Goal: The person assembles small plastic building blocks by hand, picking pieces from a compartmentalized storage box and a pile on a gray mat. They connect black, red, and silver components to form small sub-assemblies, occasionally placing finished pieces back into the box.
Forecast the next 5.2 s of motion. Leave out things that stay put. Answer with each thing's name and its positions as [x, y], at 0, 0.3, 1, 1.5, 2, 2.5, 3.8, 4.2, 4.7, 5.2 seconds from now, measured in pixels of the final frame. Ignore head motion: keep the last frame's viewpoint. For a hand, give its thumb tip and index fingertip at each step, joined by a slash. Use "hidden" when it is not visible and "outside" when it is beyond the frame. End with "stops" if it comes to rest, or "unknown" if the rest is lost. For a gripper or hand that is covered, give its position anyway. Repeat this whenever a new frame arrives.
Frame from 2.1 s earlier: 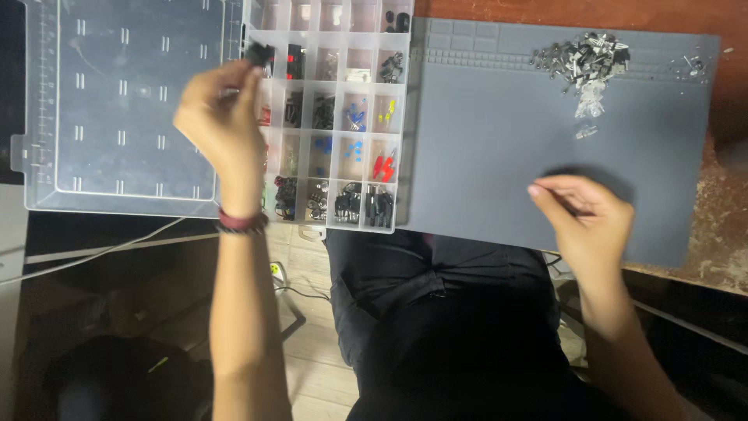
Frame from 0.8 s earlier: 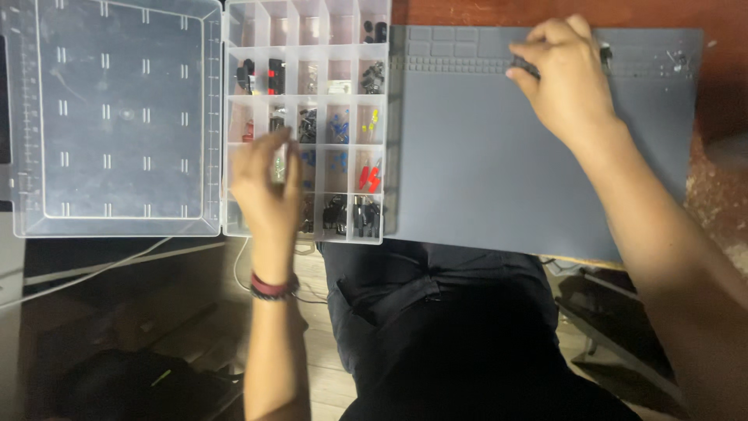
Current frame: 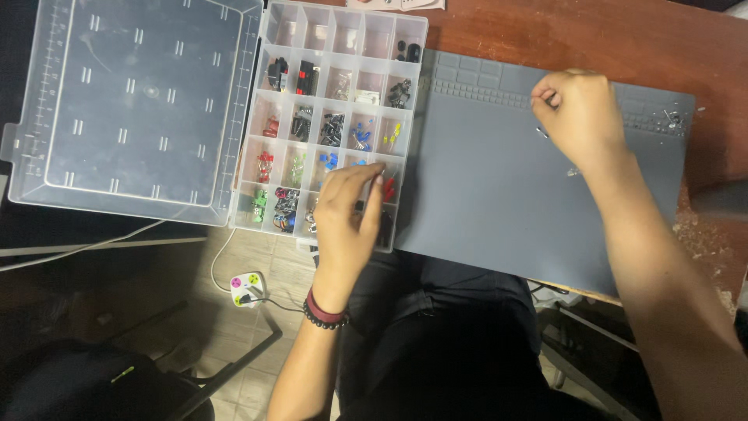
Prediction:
small dark metal pin: hidden [522, 110] [467, 184] [460, 190] [434, 181] [427, 188] hidden hidden hidden hidden
left hand: [375, 182]/[382, 170] [425, 183]/[429, 170] [463, 194]/[467, 186] [459, 195]/[458, 188] [426, 184]/[427, 184] [421, 186]/[421, 188] [356, 108]/[379, 93] [361, 49]/[373, 53] [379, 97]/[376, 95] [451, 192]/[454, 180]
right hand: [542, 101]/[535, 101] [533, 125]/[520, 109] [473, 186]/[470, 184] [465, 192]/[462, 189] [474, 210]/[476, 204] [475, 189]/[484, 184] [480, 199]/[485, 179] [483, 200]/[488, 189] [497, 193]/[489, 181] [496, 189]/[496, 186]

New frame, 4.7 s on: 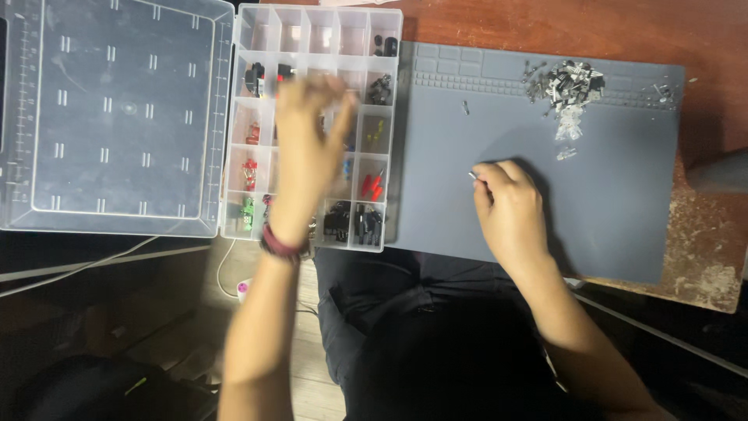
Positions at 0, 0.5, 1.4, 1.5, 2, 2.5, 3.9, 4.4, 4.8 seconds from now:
small dark metal pin: [472, 175] [475, 178] [441, 181] [441, 177] [435, 182] [459, 179] hidden hidden hidden
small dark metal pin: [465, 108] [465, 108] [465, 108] [465, 108] [465, 108] [465, 108] [465, 108] [458, 124] [465, 167]
left hand: [352, 98]/[349, 96] [432, 189]/[434, 177] [439, 182]/[445, 176] [444, 186]/[439, 162] [440, 180]/[441, 189] [459, 188]/[461, 171] [351, 65]/[354, 69] [433, 161]/[425, 131] [462, 178]/[467, 170]
right hand: [484, 185]/[475, 173] [482, 181]/[483, 178] [458, 172]/[450, 174] [460, 172]/[452, 175] [440, 190]/[440, 180] [477, 167]/[462, 185] [472, 122]/[482, 115] [468, 122]/[467, 132] [469, 161]/[464, 175]

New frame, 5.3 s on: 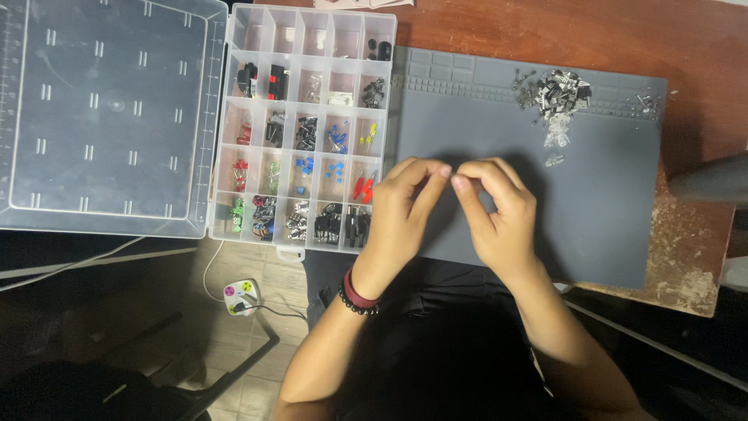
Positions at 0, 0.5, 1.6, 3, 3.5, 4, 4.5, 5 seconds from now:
small clear silvery piece: [554, 160] [554, 160] [554, 160] [523, 151] [427, 177] [436, 169] [432, 178] [436, 181]
left hand: [448, 171]/[451, 174] [443, 175]/[443, 177] [464, 177]/[459, 171] [404, 137]/[402, 140] [430, 184]/[425, 163] [435, 180]/[428, 158] [436, 187]/[433, 168] [443, 192]/[438, 181]
right hand: [455, 174]/[454, 179] [441, 188]/[448, 169] [471, 170]/[463, 171] [520, 162]/[528, 140] [436, 176]/[438, 160] [442, 171]/[444, 158] [442, 174]/[436, 173] [435, 191]/[442, 176]

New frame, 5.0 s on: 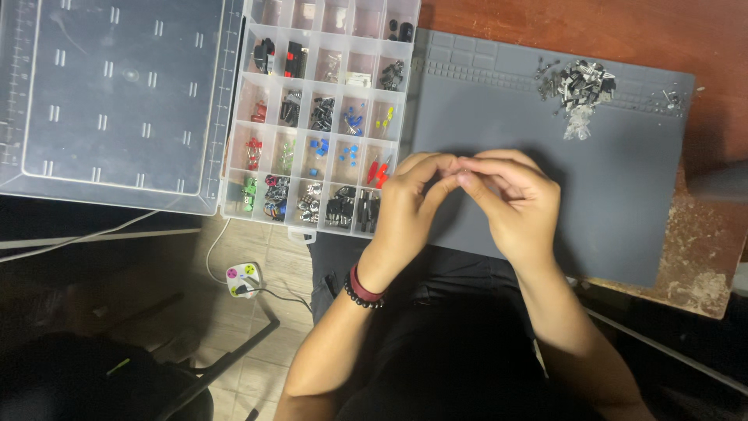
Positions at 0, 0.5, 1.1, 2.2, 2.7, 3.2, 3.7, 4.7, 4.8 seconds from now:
small clear silvery piece: [458, 166] [466, 183] [469, 170] hidden hidden hidden hidden hidden hidden
left hand: [464, 178]/[460, 166] [463, 186]/[469, 178] [469, 176]/[471, 163] [342, 22]/[337, 21] [334, 25]/[322, 19] [420, 144]/[418, 133] [444, 170]/[444, 159] [474, 169]/[474, 156] [478, 173]/[477, 159]
right hand: [457, 176]/[465, 162] [470, 188]/[466, 174] [476, 172]/[477, 166] [574, 160]/[575, 161] [598, 136]/[616, 132] [577, 137]/[587, 130] [575, 145]/[581, 132] [480, 164]/[480, 154] [483, 164]/[481, 155]

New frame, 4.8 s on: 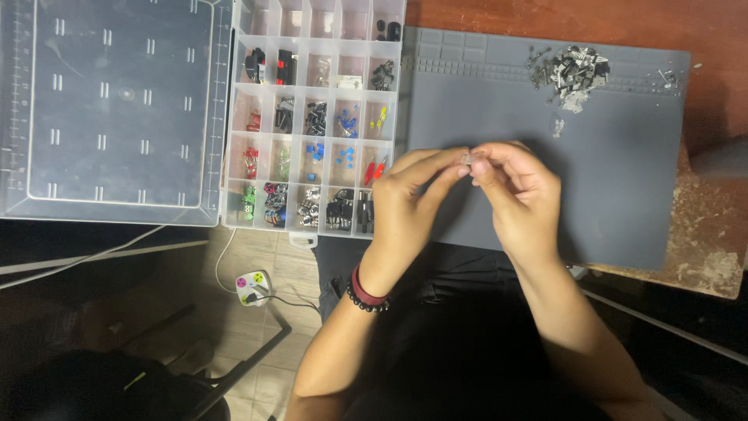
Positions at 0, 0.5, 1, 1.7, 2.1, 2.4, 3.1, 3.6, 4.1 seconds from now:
small clear silvery piece: [467, 159] [466, 161] [454, 164] [472, 163] [477, 159] [472, 147] [462, 155] [471, 155] [452, 150]
left hand: [470, 168]/[468, 155] [471, 171]/[478, 143] [463, 167]/[453, 159] [470, 172]/[470, 154] [471, 162]/[472, 147] [470, 163]/[466, 135] [455, 157]/[455, 149] [472, 166]/[471, 143] [453, 159]/[450, 140]
right hand: [476, 159]/[473, 151] [474, 165]/[461, 167] [488, 156]/[473, 161] [480, 161]/[477, 154] [474, 165]/[482, 148] [475, 153]/[470, 152] [459, 159]/[463, 141] [488, 149]/[468, 154] [460, 152]/[464, 136]

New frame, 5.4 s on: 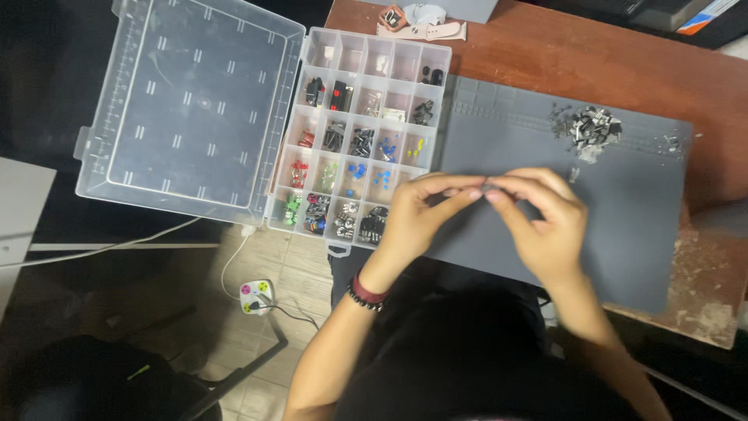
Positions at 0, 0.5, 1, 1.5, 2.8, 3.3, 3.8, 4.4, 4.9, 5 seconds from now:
small clear silvery piece: [574, 174] [574, 174] [574, 174] [574, 174] [574, 174] [550, 168] [497, 180] [492, 187] [494, 189] [498, 191]
left hand: [482, 197]/[484, 181] [485, 193]/[485, 166] [474, 184]/[481, 167] [485, 184]/[492, 165] [402, 101]/[404, 85] [462, 189]/[464, 181] [494, 194]/[495, 169] [491, 191]/[492, 184] [494, 194]/[494, 185] [497, 200]/[501, 181]
right hand: [488, 189]/[489, 181] [488, 185]/[487, 179] [483, 183]/[477, 177] [487, 183]/[467, 179] [575, 177]/[598, 153] [545, 174]/[558, 159] [501, 182]/[505, 167] [499, 189]/[497, 179] [495, 194]/[490, 190] [492, 195]/[483, 193]

